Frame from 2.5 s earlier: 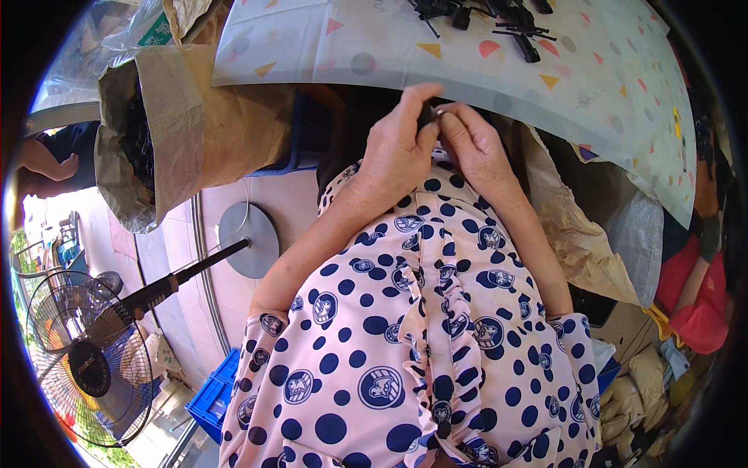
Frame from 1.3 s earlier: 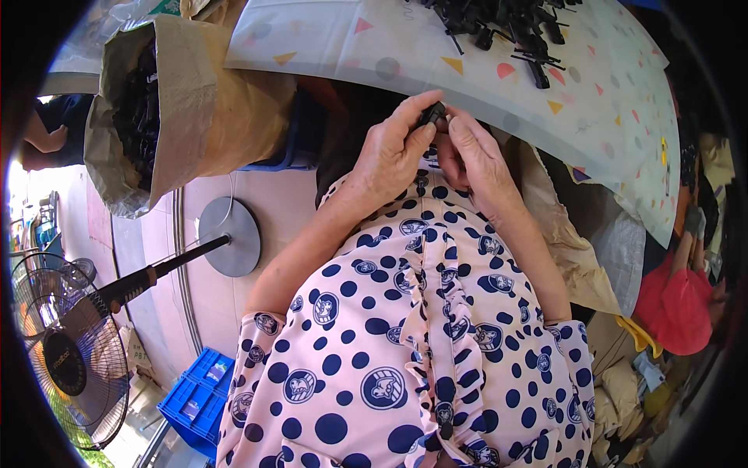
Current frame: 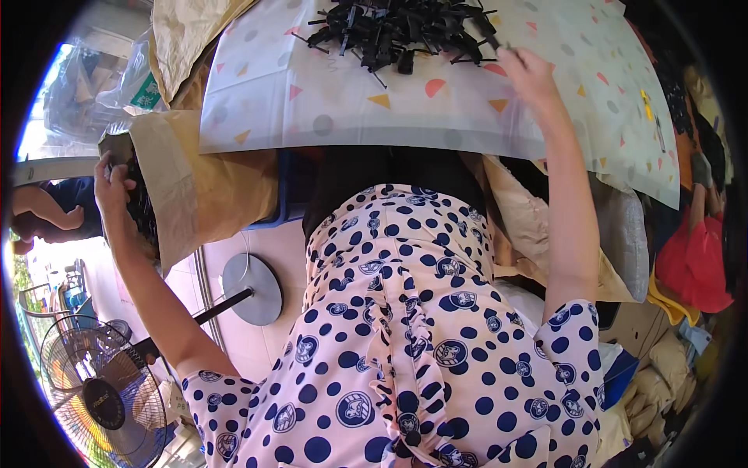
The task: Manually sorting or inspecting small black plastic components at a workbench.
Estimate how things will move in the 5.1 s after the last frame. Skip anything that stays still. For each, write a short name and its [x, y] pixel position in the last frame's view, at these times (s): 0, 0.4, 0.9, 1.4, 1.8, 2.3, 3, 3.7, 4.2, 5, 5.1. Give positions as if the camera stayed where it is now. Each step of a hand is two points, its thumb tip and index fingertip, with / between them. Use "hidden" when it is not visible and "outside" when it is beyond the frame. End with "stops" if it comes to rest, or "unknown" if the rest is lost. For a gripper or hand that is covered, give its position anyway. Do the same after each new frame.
black plastic component: [492, 41] [453, 55] [368, 177] [375, 163] [376, 169] [380, 167] [383, 166] [388, 162] [382, 159] [373, 185] [370, 186]
black plastic component: hidden hidden hidden hidden hidden hidden hidden hidden hidden [477, 51] [491, 47]
left hand: [118, 168]/[112, 151] [150, 152]/[144, 135] [335, 165]/[376, 156] [386, 177]/[383, 154] [385, 181]/[380, 163] [380, 178]/[376, 157] [371, 165]/[387, 142] [391, 176]/[394, 149] [382, 172]/[387, 144] [371, 157]/[381, 164] [368, 156]/[378, 165]
right hand: [502, 53]/[502, 58] [456, 65]/[453, 57] [394, 168]/[368, 150] [397, 169]/[394, 167] [391, 174]/[387, 176] [384, 172]/[384, 172] [407, 153]/[397, 155] [403, 153]/[393, 160] [389, 159]/[378, 157] [502, 64]/[506, 56] [511, 59]/[516, 53]

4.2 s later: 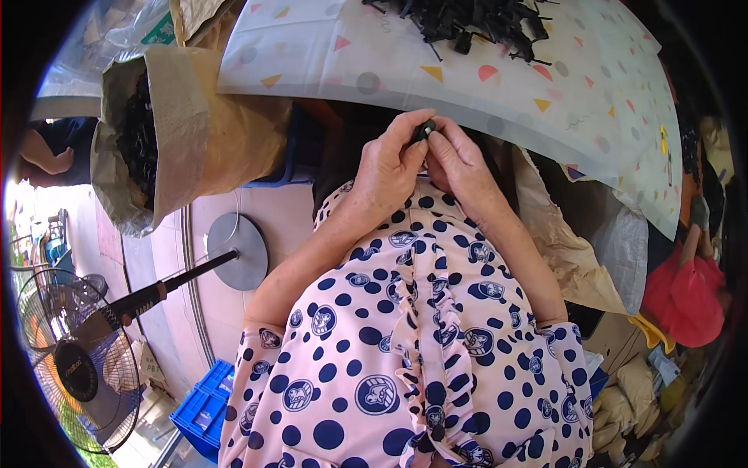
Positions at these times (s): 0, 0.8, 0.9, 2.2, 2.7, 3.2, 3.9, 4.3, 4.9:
black plastic component: [423, 130] [405, 155] [402, 155] [408, 186] hidden hidden hidden hidden [400, 185]
black plastic component: hidden [524, 50] [539, 50] [430, 124] [433, 139] [429, 137] [424, 136] [413, 120] [434, 147]
small metal trimming blade: [428, 132] hidden hidden hidden [446, 141] [435, 136] [430, 137] [444, 126] hidden
left hand: [420, 143]/[432, 116] [409, 126]/[418, 134] [406, 124]/[415, 135] [440, 140]/[439, 109] [439, 151]/[440, 131] [427, 147]/[430, 128] [423, 150]/[425, 127] [429, 131]/[423, 109] [431, 144]/[450, 122]
right hand: [433, 131]/[418, 127] [545, 68]/[550, 62] [555, 66]/[560, 62] [459, 152]/[455, 149] [452, 145]/[444, 146] [438, 143]/[435, 146] [431, 142]/[428, 146] [447, 133]/[437, 129] [447, 137]/[436, 132]

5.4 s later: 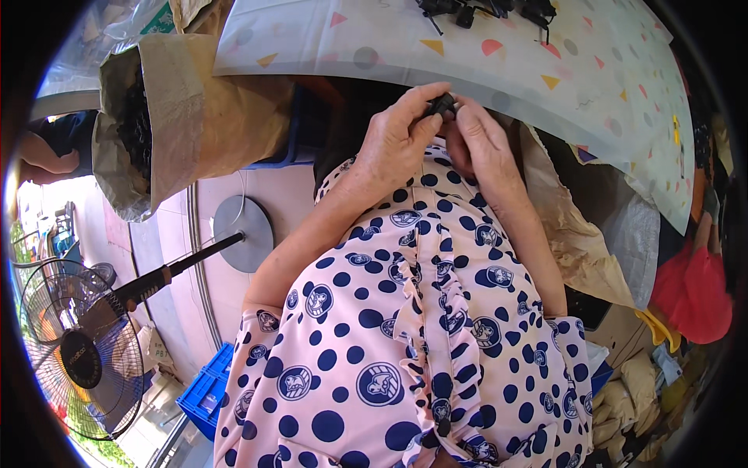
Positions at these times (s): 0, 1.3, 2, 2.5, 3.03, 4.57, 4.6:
black plastic component: [441, 106] [126, 83] hidden hidden hidden hidden hidden
black plastic component: hidden [540, 18] [481, 43] [453, 107] [433, 108] [446, 119] [446, 118]
small metal trimming blade: hidden [552, 34] [545, 50] [484, 97] [445, 110] [473, 106] [472, 106]
left hand: [438, 122]/[448, 92] [133, 93]/[119, 77] [433, 83]/[402, 11] [450, 119]/[454, 78] [438, 123]/[440, 100] [451, 133]/[467, 104] [449, 132]/[464, 104]
right hand: [462, 109]/[441, 103] [539, 39]/[555, 35] [525, 54]/[525, 66] [466, 100]/[461, 108] [450, 113]/[444, 118] [457, 108]/[442, 107] [457, 108]/[443, 108]

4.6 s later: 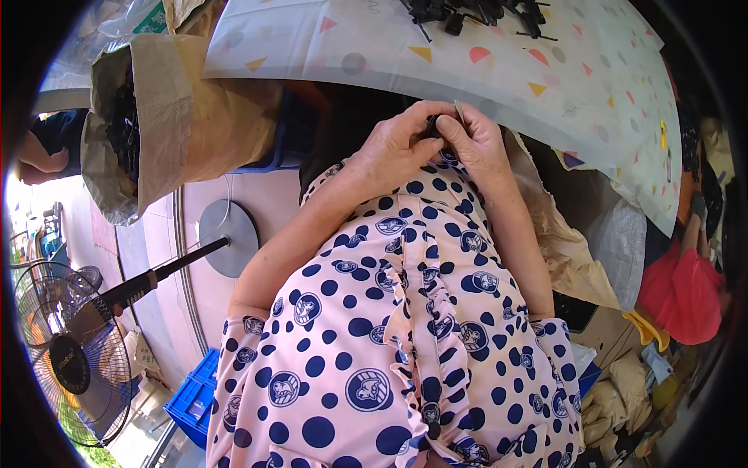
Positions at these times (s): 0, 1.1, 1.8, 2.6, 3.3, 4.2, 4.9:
black plastic component: [432, 125] [424, 112] [413, 149] hidden hidden [396, 155] hidden
black plastic component: hidden [532, 24] [484, 55] [413, 102] [431, 118] [429, 117] [432, 112]
small metal trimming blade: [459, 113] hidden hidden hidden [432, 118] hidden [451, 101]
left hand: [436, 139]/[451, 111] [424, 125]/[434, 98] [444, 106]/[450, 92] [431, 117]/[421, 91] [424, 126]/[427, 103] [423, 114]/[438, 93] [426, 124]/[436, 96]
right hand: [444, 115]/[430, 115] [461, 99]/[455, 91] [503, 80]/[503, 81] [454, 125]/[447, 120] [436, 125]/[431, 126] [456, 111]/[439, 104] [434, 103]/[432, 99]

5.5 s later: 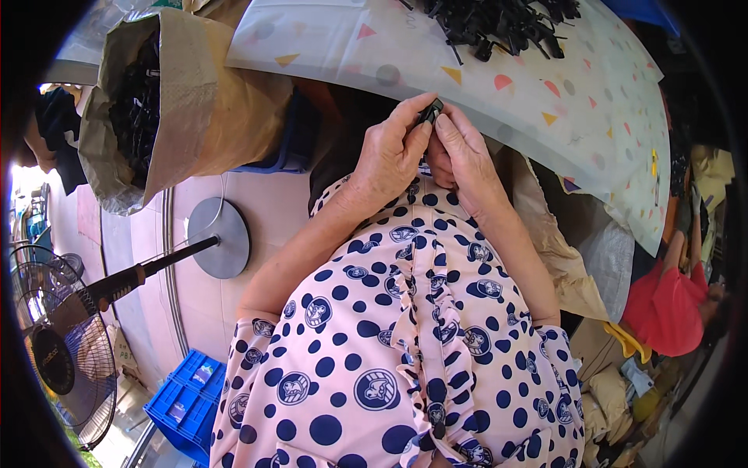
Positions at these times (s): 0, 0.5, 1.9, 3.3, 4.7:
black plastic component: hidden hidden [404, 15] [432, 73] [448, 72]
small metal trimming blade: [435, 115] [424, 103] hidden [447, 67] [475, 52]
left hand: [425, 124]/[430, 96] [418, 115]/[423, 89] [371, 38]/[384, 24] [432, 79]/[434, 51] [450, 65]/[453, 46]
right hand: [442, 114]/[422, 111] [427, 105]/[413, 101] [548, 67]/[549, 55] [457, 61]/[435, 63] [464, 56]/[454, 57]

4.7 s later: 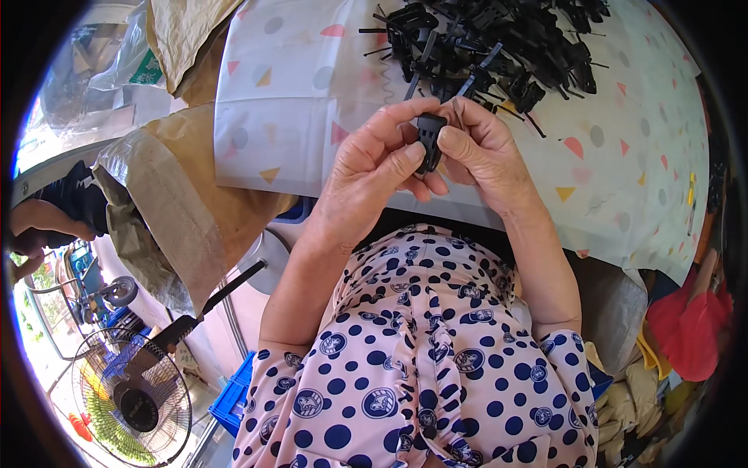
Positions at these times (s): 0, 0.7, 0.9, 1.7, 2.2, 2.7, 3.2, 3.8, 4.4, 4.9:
black plastic component: [429, 140] [411, 136] [406, 138] [427, 148] [438, 154] [440, 160] [443, 166] [432, 166] [423, 178] [415, 189]
black plastic component: [478, 119] [478, 119] [478, 119] [492, 112] [494, 126] [523, 127] [472, 145] [451, 145] [465, 150] [435, 121]
small metal trimming blade: [457, 113] [423, 136] [416, 138] hidden hidden hidden hidden [466, 151] [469, 152] [486, 128]
left hand: [423, 147]/[431, 105] [419, 152]/[417, 124] [412, 152]/[407, 126] [449, 151]/[455, 163] [444, 155]/[466, 135] [465, 156]/[481, 102] [480, 172]/[484, 129] [461, 162]/[460, 136] [459, 164]/[463, 135] [443, 135]/[441, 107]
right hand: [440, 127]/[433, 121] [428, 141]/[420, 147] [420, 143]/[413, 145] [490, 133]/[494, 108] [507, 155]/[492, 127] [532, 128]/[522, 114] [501, 138]/[479, 135] [471, 156]/[463, 158] [472, 157]/[468, 161] [484, 139]/[470, 132]

